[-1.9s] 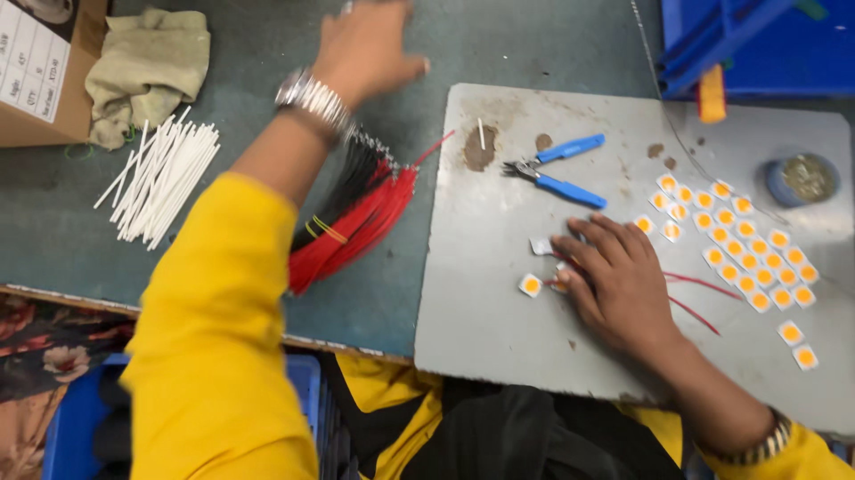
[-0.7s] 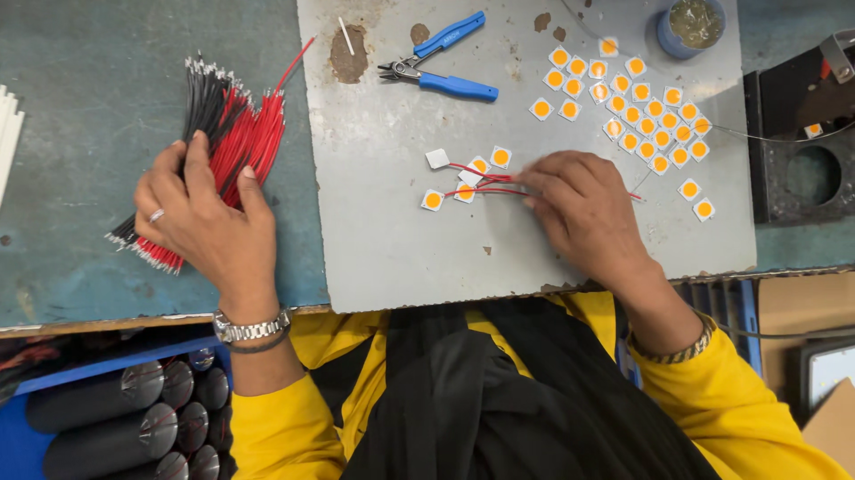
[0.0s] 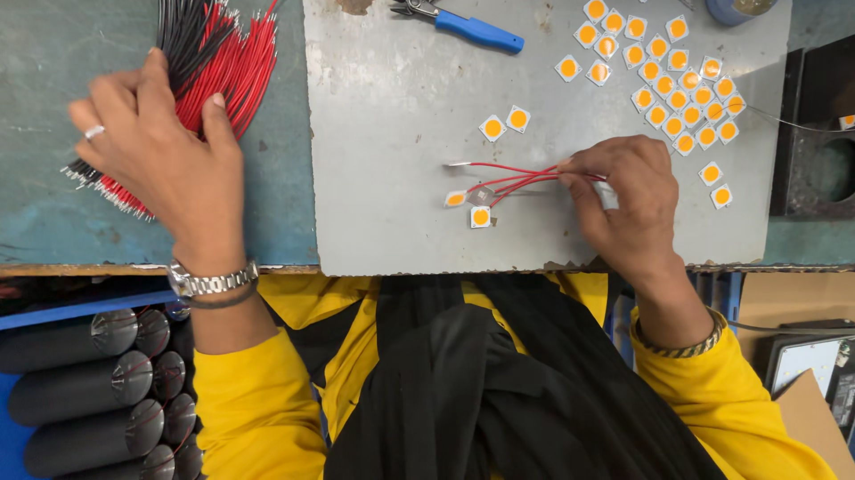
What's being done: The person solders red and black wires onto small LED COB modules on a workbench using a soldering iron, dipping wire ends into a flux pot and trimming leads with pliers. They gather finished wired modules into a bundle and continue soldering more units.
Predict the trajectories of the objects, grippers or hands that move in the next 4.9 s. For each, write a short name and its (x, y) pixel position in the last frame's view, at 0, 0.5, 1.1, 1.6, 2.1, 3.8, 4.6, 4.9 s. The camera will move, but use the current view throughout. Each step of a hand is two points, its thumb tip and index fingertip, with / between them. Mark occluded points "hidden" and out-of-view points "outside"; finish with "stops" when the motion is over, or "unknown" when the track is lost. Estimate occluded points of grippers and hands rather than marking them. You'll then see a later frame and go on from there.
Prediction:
bunch of LED modules with red wires: (514, 184) (526, 164) stops
left hand: (218, 123)/(159, 65) (232, 102)/(158, 54) (197, 65)/(166, 49) unknown
right hand: (570, 173)/(572, 168) (566, 153)/(575, 138) (419, 226)/(412, 207) (284, 156)/(247, 121) (241, 142)/(183, 99) (197, 189)/(114, 68) (444, 204)/(441, 185) (459, 195)/(461, 162)

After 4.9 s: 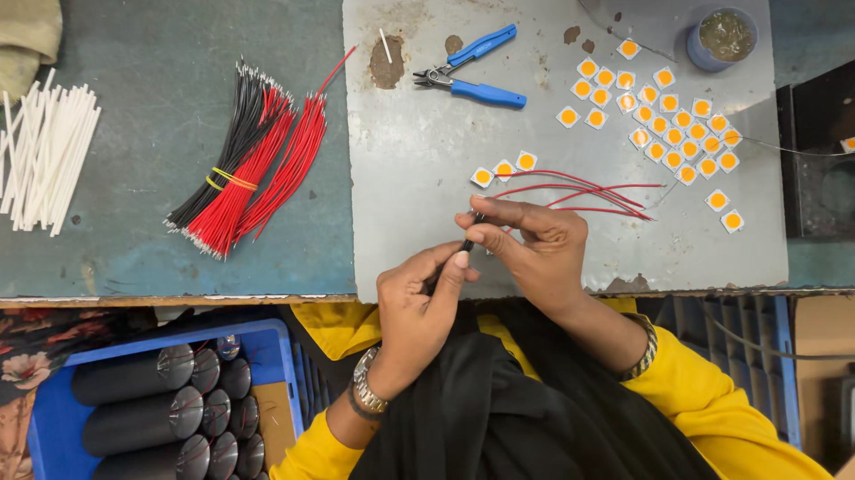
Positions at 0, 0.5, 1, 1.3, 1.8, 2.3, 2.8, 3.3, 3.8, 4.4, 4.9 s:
blue-handled cutting pliers: (462, 75) (462, 75) (512, 164) (547, 225) (508, 292) (504, 292) (505, 294) (458, 309) (451, 314) (450, 312) (458, 310)
small bunch of black wires: (450, 260) (418, 272) (419, 277) (421, 279) (427, 281) (430, 285) (430, 284) (380, 312) (378, 317) stops
left hand: (462, 256)/(468, 245) (437, 256)/(437, 253) (441, 262)/(442, 254) (443, 264)/(444, 263) (453, 268)/(460, 268) (456, 272)/(467, 272) (455, 271)/(465, 273) (400, 298)/(410, 297) (400, 304)/(411, 299) (398, 303)/(407, 300) (397, 306)/(405, 304)

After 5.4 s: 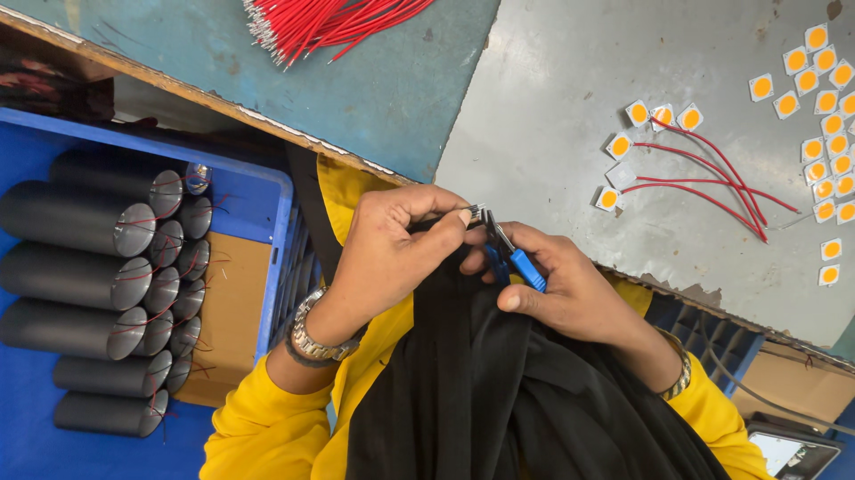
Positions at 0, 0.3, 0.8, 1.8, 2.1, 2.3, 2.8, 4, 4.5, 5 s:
blue-handled cutting pliers: (509, 255) (510, 252) (508, 248) (469, 248) (423, 249) (625, 86) outside hidden hidden outside
small bunch of black wires: (427, 225) (428, 225) (427, 225) (392, 228) (350, 240) (371, 228) (496, 206) (699, 202) (596, 181) (569, 214)
left hand: (461, 218)/(471, 217) (463, 221)/(471, 219) (463, 223)/(471, 219) (421, 223)/(433, 217) (382, 231)/(390, 224) (401, 217)/(403, 219) (523, 202)/(534, 208) (748, 220)/(761, 198) (635, 174)/(624, 168) (599, 208)/(591, 203)
right hand: (498, 302)/(472, 238) (496, 298)/(472, 238) (490, 294)/(473, 239) (461, 280)/(453, 246) (449, 273)/(441, 248) (616, 121)/(592, 79) (668, 86)/(658, 38) (780, 185)/(807, 153) outside unknown

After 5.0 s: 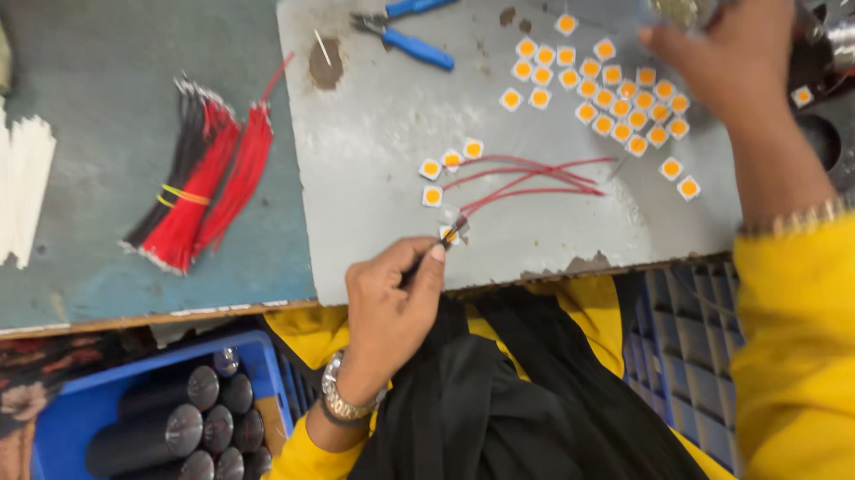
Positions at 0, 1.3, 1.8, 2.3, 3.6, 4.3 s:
small blue flux pot: hidden (515, 236) (531, 225) stops
small bunch of black wires: (421, 264) (452, 269) (451, 272) (446, 269) stops
left hand: (437, 249)/(437, 246) (486, 259)/(472, 269) (479, 260)/(470, 265) (476, 260)/(467, 261) (470, 256)/(467, 249) (482, 254)/(474, 250)

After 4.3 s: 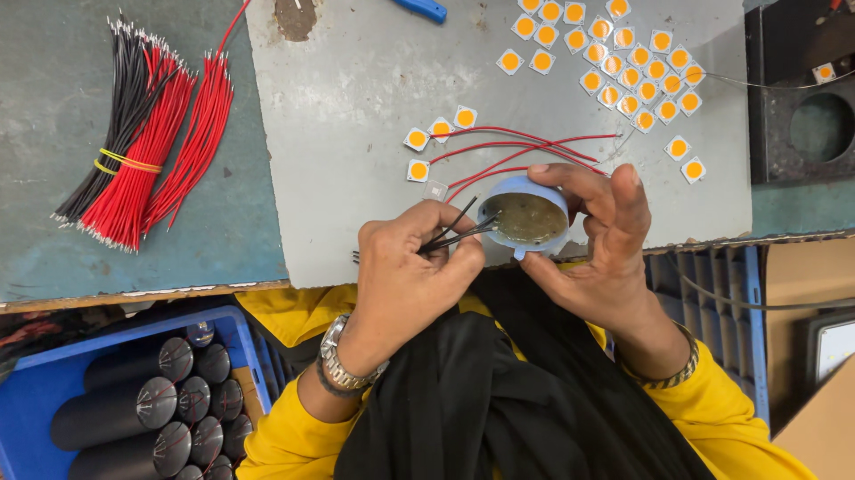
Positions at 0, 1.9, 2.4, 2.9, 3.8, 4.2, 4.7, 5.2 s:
small blue flux pot: (525, 215) (448, 55) stops
blue soldering iron: hidden hidden hidden hidden (592, 217) (586, 225) (590, 227) (591, 236)
small bunch of black wires: (430, 247) (343, 260) (372, 254) stops
left hand: (471, 237)/(462, 231) (403, 252)/(397, 239) (438, 259)/(420, 254) (439, 262)/(420, 254) (438, 262)/(424, 256) (439, 262)/(425, 254) (438, 259)/(429, 245) (441, 257)/(432, 245)

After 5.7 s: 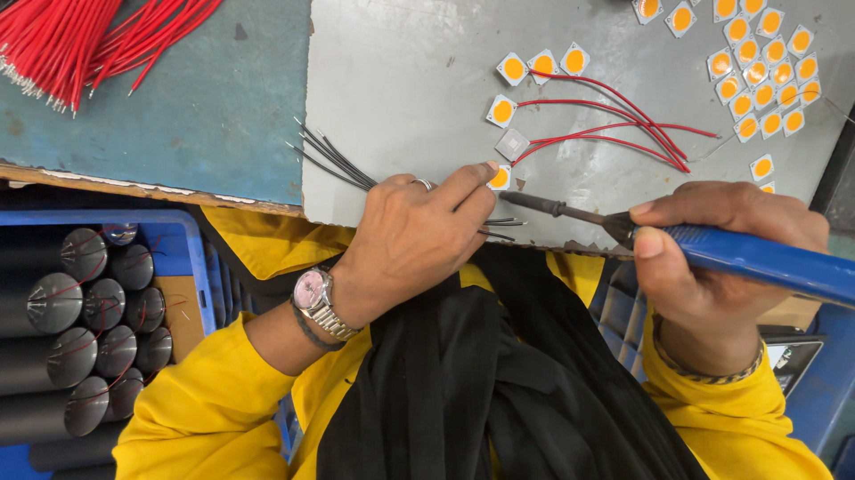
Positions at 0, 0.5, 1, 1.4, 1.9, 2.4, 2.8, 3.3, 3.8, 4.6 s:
blue soldering iron: (692, 245) (682, 239) (696, 248) (748, 201) (563, 119) (558, 140) (557, 155) (553, 160) (659, 184) (676, 251)
small bunch of black wires: (393, 199) (391, 199) (391, 199) (394, 199) (397, 191) (384, 160) (378, 145) (385, 145) (385, 153) (389, 154)
left hand: (477, 222)/(476, 199) (479, 221)/(472, 204) (478, 222)/(475, 203) (473, 228)/(465, 211) (480, 225)/(484, 206) (458, 167)/(459, 147) (459, 184)/(457, 172) (444, 207)/(446, 180) (450, 193)/(453, 181) (458, 190)/(460, 180)
right hand: (641, 225)/(663, 210) (628, 223)/(651, 206) (647, 224)/(673, 215) (725, 212)/(757, 170) (509, 158)/(536, 114) (525, 168)/(538, 142) (534, 183)/(537, 150) (535, 181)/(533, 155) (613, 204)/(651, 182) (630, 229)/(640, 212)

